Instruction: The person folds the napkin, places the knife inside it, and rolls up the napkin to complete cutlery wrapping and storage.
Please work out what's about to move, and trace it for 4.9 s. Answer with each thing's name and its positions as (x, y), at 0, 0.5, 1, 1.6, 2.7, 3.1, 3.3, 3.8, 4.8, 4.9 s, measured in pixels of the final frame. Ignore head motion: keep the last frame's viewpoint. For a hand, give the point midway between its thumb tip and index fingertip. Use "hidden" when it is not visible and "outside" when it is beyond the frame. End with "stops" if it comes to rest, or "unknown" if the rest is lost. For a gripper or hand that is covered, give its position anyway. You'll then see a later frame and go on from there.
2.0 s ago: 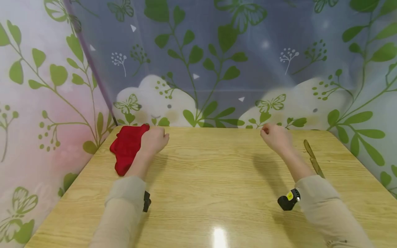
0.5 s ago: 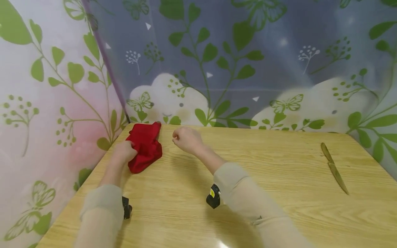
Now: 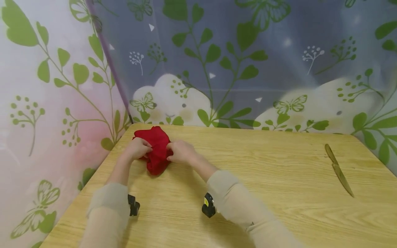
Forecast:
red cloth napkin: (156, 149) (157, 145) (159, 145) (170, 146) (212, 147) (228, 143) (229, 145) (219, 153) (219, 157) (219, 156)
left hand: (154, 148) (158, 142) (161, 135) (159, 142) (175, 128) (184, 127) (185, 131) (188, 127) (214, 120) (215, 120)
right hand: (169, 153) (164, 157) (177, 145) (187, 127) (236, 110) (246, 99) (247, 107) (237, 151) (223, 135) (222, 129)

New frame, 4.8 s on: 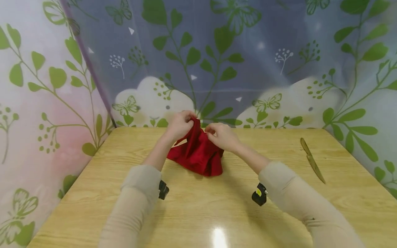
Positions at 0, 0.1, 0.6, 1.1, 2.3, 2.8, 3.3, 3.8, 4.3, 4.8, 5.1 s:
red cloth napkin: (198, 152) (198, 152) (198, 153) (199, 154) (197, 154) (199, 155) (199, 148) (202, 146) (208, 145) (220, 135) (223, 126)
left hand: (196, 120) (197, 120) (196, 121) (186, 123) (184, 117) (172, 121) (163, 114) (153, 114) (151, 118) (148, 113) (145, 102)
right hand: (206, 134) (204, 128) (198, 131) (205, 134) (199, 131) (201, 123) (220, 123) (242, 119) (261, 113) (286, 97) (296, 86)

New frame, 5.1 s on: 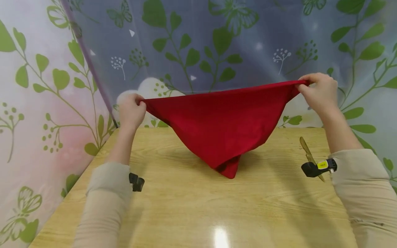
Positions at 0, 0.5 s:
left hand: (145, 103) (140, 89)
right hand: (294, 86) (308, 79)

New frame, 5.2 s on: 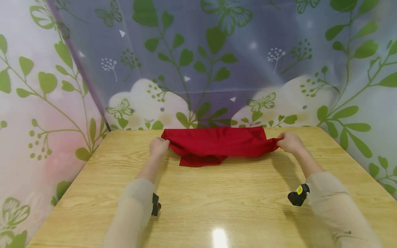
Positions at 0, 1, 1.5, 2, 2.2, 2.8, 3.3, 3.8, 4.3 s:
red cloth napkin: (217, 145) (213, 152) (213, 154) (213, 155) (214, 152) (218, 150) (218, 160) stops
left hand: (169, 142) (152, 151) (157, 160) (158, 165) (157, 156) (154, 142) (157, 159) (172, 173) (179, 182)
right hand: (274, 142) (275, 144) (273, 157) (275, 161) (275, 152) (282, 138) (277, 153) (267, 171) (265, 179)

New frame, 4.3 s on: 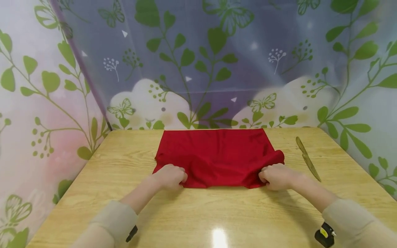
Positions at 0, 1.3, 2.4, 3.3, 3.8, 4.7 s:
red cloth napkin: (218, 160) (218, 161) (218, 170) (217, 166) (218, 169) (217, 162)
left hand: (180, 181) (171, 174) (179, 186) (184, 182) (183, 199) (188, 183)
right hand: (266, 179) (268, 175) (255, 184) (260, 178) (257, 198) (251, 176)

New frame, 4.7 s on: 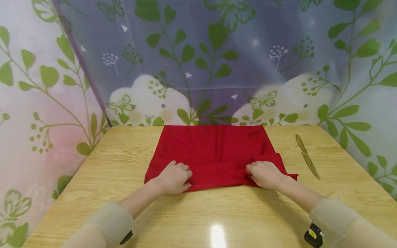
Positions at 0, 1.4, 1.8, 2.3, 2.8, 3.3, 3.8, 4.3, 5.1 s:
red cloth napkin: (216, 160) (216, 160) (217, 170) (218, 175) (218, 179) stops
left hand: (188, 180) (170, 173) (165, 190) (168, 215) (184, 192) (187, 196) (192, 182) (192, 181) (185, 185)
right hand: (251, 174) (261, 170) (263, 193) (266, 222) (256, 187) (256, 191) (245, 179) (243, 181) (259, 182)

